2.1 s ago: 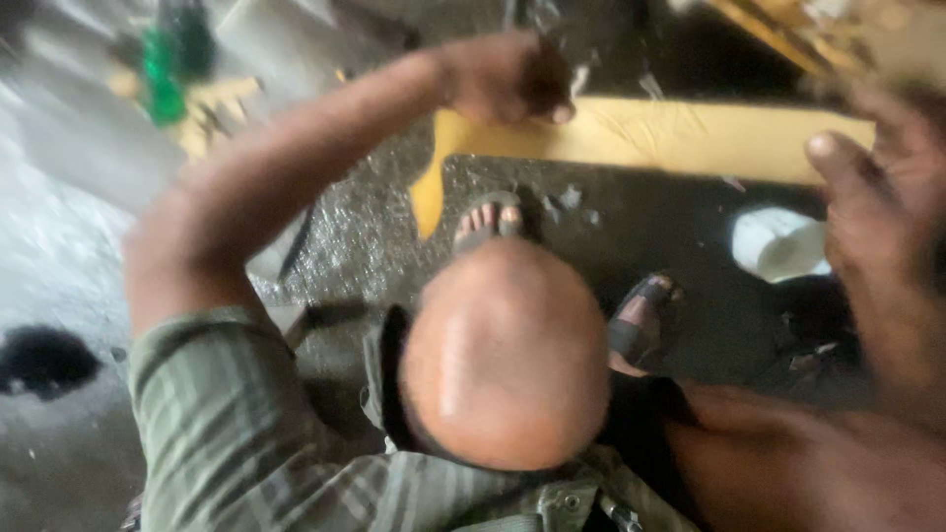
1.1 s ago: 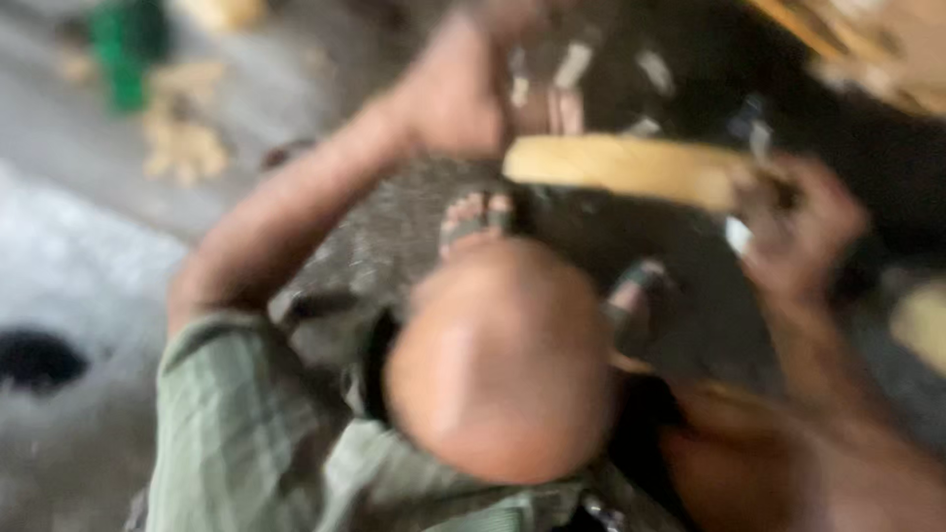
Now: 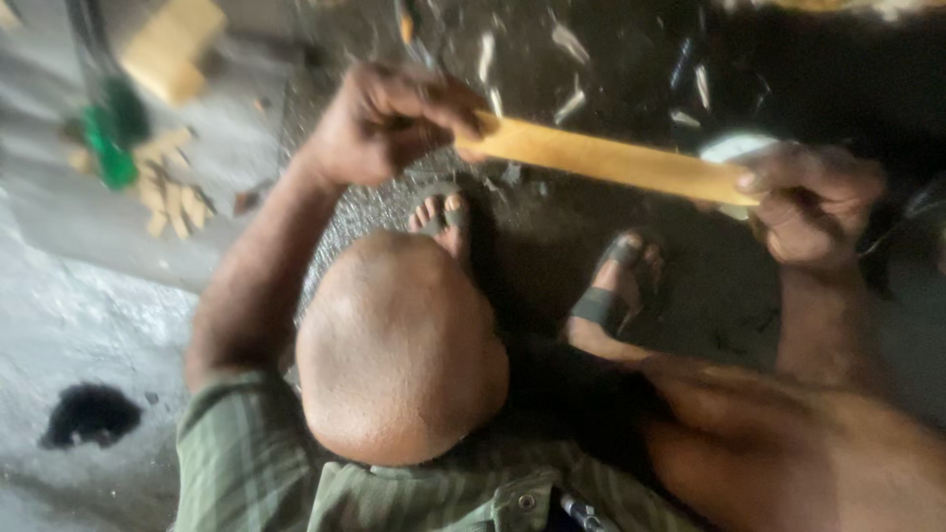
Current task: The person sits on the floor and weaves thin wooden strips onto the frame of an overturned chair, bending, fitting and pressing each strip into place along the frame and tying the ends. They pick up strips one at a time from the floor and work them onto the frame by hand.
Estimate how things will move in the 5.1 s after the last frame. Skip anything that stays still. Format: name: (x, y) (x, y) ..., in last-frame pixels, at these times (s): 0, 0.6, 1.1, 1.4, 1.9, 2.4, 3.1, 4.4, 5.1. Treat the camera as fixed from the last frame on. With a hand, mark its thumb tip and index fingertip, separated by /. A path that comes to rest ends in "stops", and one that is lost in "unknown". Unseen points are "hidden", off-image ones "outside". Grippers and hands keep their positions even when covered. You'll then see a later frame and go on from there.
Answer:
long yellow paper strip: (613, 160) (584, 118) (392, 149) (565, 178) (650, 133) (673, 116) (627, 209) (559, 88) (598, 141)
left hand: (463, 128)/(474, 138) (467, 93)/(463, 96) (273, 139)/(285, 127) (336, 246)/(334, 214) (602, 122)/(635, 74) (661, 130)/(674, 128) (634, 224)/(663, 207) (582, 7)/(580, 30) (630, 90)/(679, 43)
right hand: (757, 186)/(743, 185) (703, 128)/(721, 145) (527, 153)/(531, 109) (589, 169)/(596, 133) (718, 142)/(742, 75) (708, 131)/(765, 53) (678, 225)/(707, 149) (694, 205)/(714, 204) (656, 58)/(649, 24)

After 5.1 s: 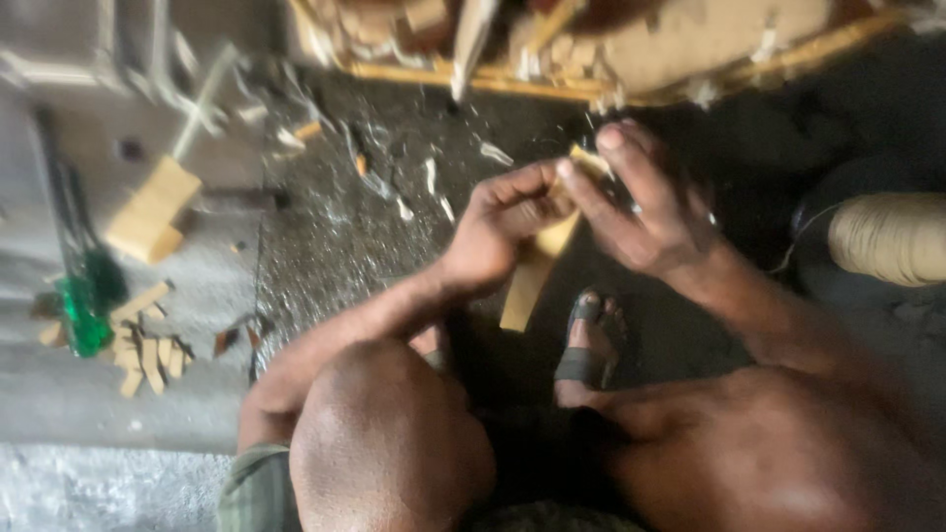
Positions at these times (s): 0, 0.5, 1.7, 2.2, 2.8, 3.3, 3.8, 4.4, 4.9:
long yellow paper strip: (547, 241) (558, 239) hidden (579, 186) (615, 116) (656, 31) (669, 36) (640, 18) (646, 35)
right hand: (572, 176)/(561, 159) (581, 182)/(565, 182) unknown

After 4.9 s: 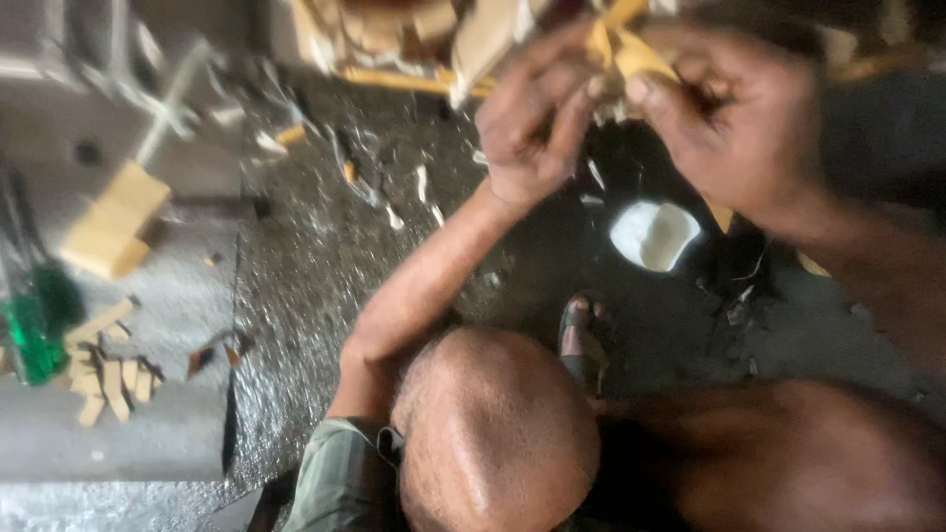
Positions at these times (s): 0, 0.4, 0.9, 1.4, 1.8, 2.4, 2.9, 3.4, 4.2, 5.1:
long yellow paper strip: (645, 62) (659, 77) (667, 64) (630, 74) (527, 153) (456, 120) (406, 33) (402, 34) (524, 62) (558, 17)
left hand: (593, 93)/(595, 73) (581, 51)/(560, 15) (616, 14)/(597, 2) (586, 61)/(584, 16) (560, 81)/(578, 50) (554, 49)/(546, 28) (525, 48)/(530, 44) (487, 88)/(475, 56) (543, 105)/(507, 6) (567, 21)/outside
right hand: (648, 83)/(649, 40) (669, 100)/(675, 79) (682, 81)/(685, 81) (644, 136)/(658, 126) (520, 232)/(524, 221) (680, 59)/(634, 19) (586, 68)/(568, 26) (522, 34)/(534, 25) (495, 104)/(544, 16) (560, 31)/(589, 0)

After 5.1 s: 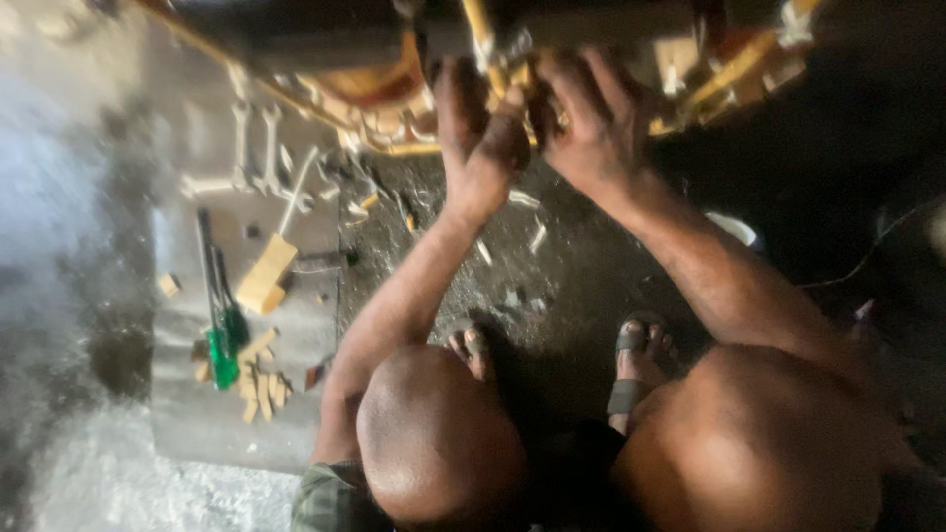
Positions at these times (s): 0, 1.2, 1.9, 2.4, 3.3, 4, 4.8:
long yellow paper strip: (514, 86) (657, 118) (492, 162) (495, 175) (456, 76) (521, 66) (547, 59)
left hand: (511, 90)/(485, 58) (545, 78)/(539, 43) (533, 116)/(526, 83) (510, 105)/(508, 92) (497, 89)/(504, 86) (570, 158)/(477, 52) (564, 104)/(539, 25)
right hand: (532, 93)/(539, 67) (576, 102)/(577, 71) (524, 207)/(499, 160) (542, 125)/(527, 84) (530, 94)/(529, 73) (542, 126)/(540, 88) (553, 74)/(545, 62)

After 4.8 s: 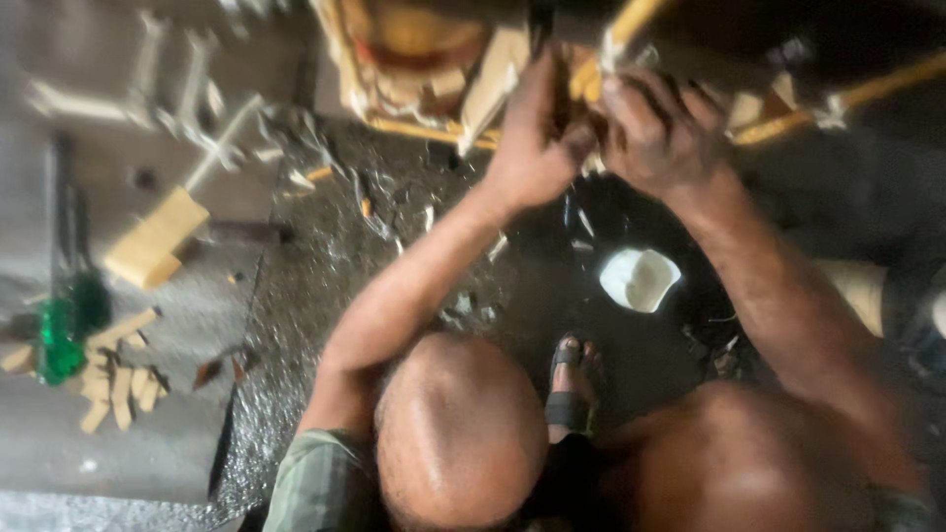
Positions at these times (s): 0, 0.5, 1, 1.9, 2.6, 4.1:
long yellow paper strip: (587, 83) (621, 84) (620, 85) (623, 111) (547, 89) (598, 79)
left hand: (579, 128)/(578, 48) (614, 99)/(618, 53) (613, 112)/(625, 40) (616, 134)/(615, 51) (577, 95)/(589, 87) (596, 107)/(588, 44)
right hand: (595, 98)/(605, 85) (630, 128)/(648, 93) (619, 124)/(647, 65) (632, 144)/(664, 86) (599, 115)/(649, 80) (617, 101)/(632, 79)

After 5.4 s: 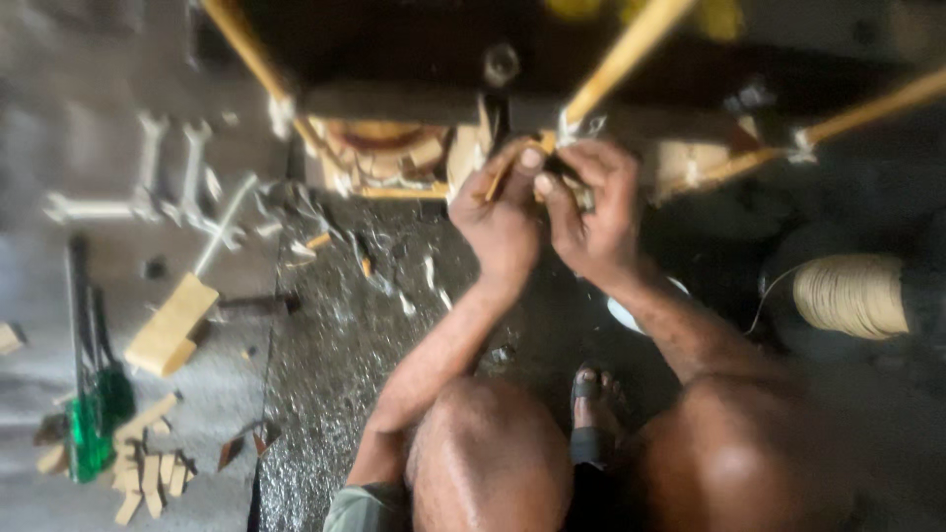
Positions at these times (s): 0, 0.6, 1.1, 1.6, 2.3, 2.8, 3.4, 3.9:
long yellow paper strip: (517, 160) (514, 150) (518, 156) (521, 162) (550, 165) (572, 153) (563, 153) (579, 141)
left hand: (530, 153)/(528, 140) (496, 165)/(505, 152) (524, 232)/(472, 148) (550, 185)/(514, 142) (525, 197)/(528, 150) (569, 196)/(559, 129) (570, 187)/(553, 147) (559, 170)/(554, 156)
right hand: (548, 178)/(580, 144) (526, 160)/(574, 154) (520, 162)/(557, 156) (531, 207)/(548, 181) (564, 197)/(622, 151) (566, 178)/(609, 144) (535, 193)/(557, 141) (651, 323)/(683, 287)

